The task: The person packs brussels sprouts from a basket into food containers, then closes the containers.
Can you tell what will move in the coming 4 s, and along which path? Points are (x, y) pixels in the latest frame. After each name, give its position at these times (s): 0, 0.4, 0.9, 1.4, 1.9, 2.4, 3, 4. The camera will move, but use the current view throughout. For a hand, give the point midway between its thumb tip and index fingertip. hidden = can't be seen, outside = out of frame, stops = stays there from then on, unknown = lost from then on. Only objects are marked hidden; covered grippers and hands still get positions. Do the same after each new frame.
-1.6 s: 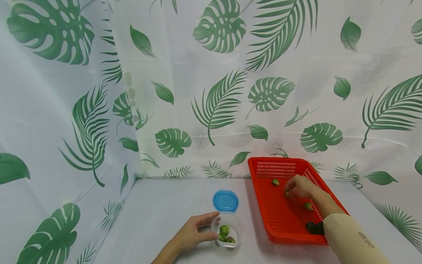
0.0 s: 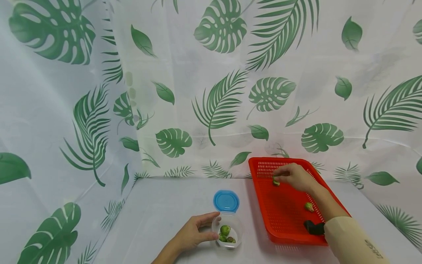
green brussels sprout: (274, 178) (269, 176) (263, 173) (256, 173) (251, 176) (246, 181) (240, 191) (239, 199)
right hand: (280, 177) (275, 175) (269, 173) (263, 173) (257, 177) (253, 183) (246, 192) (245, 199)

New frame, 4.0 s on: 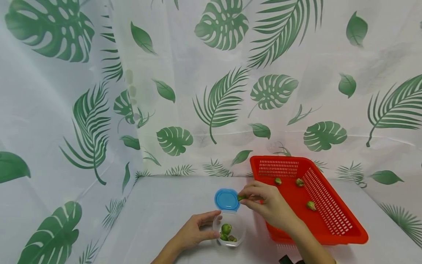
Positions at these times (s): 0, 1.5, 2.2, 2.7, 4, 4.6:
green brussels sprout: (241, 198) (236, 209) (234, 216) (233, 221) (232, 229) (234, 231)
right hand: (246, 199) (241, 209) (238, 217) (237, 222) (235, 229) (236, 229)

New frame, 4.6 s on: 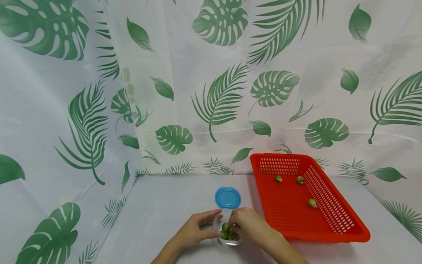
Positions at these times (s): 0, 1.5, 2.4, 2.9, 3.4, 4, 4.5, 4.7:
right hand: (237, 228) (235, 211) (239, 197) (242, 187) (249, 180) (258, 172) (263, 168) (265, 167)

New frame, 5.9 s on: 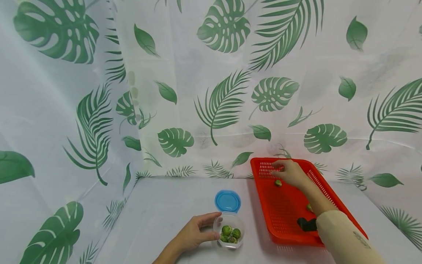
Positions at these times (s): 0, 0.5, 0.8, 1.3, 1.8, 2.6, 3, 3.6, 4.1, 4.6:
green brussels sprout: (278, 183) (278, 183) (278, 183) (278, 183) (278, 183) (278, 183) (278, 185) (279, 187) (279, 191) (279, 192)
right hand: (277, 169) (279, 173) (280, 175) (280, 178) (282, 181) (280, 186) (282, 187) (282, 187) (284, 191) (285, 193)

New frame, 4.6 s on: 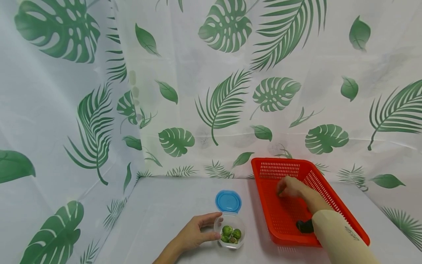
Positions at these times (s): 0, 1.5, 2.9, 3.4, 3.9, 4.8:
green brussels sprout: (280, 193) (275, 181) (271, 170) (267, 166) (261, 167) (253, 172)
right hand: (286, 194) (278, 183) (276, 168) (272, 166) (266, 165) (258, 172)

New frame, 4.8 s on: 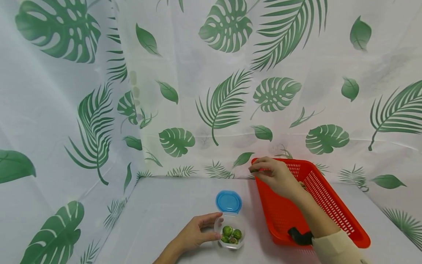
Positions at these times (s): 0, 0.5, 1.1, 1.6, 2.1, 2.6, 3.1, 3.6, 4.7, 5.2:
green brussels sprout: (253, 172) (248, 178) (243, 185) (239, 193) (239, 198) (239, 202) (236, 206) (234, 211) (228, 219) (226, 221)
right hand: (258, 172) (253, 179) (249, 187) (245, 194) (244, 199) (244, 203) (242, 207) (239, 212) (232, 220) (231, 221)

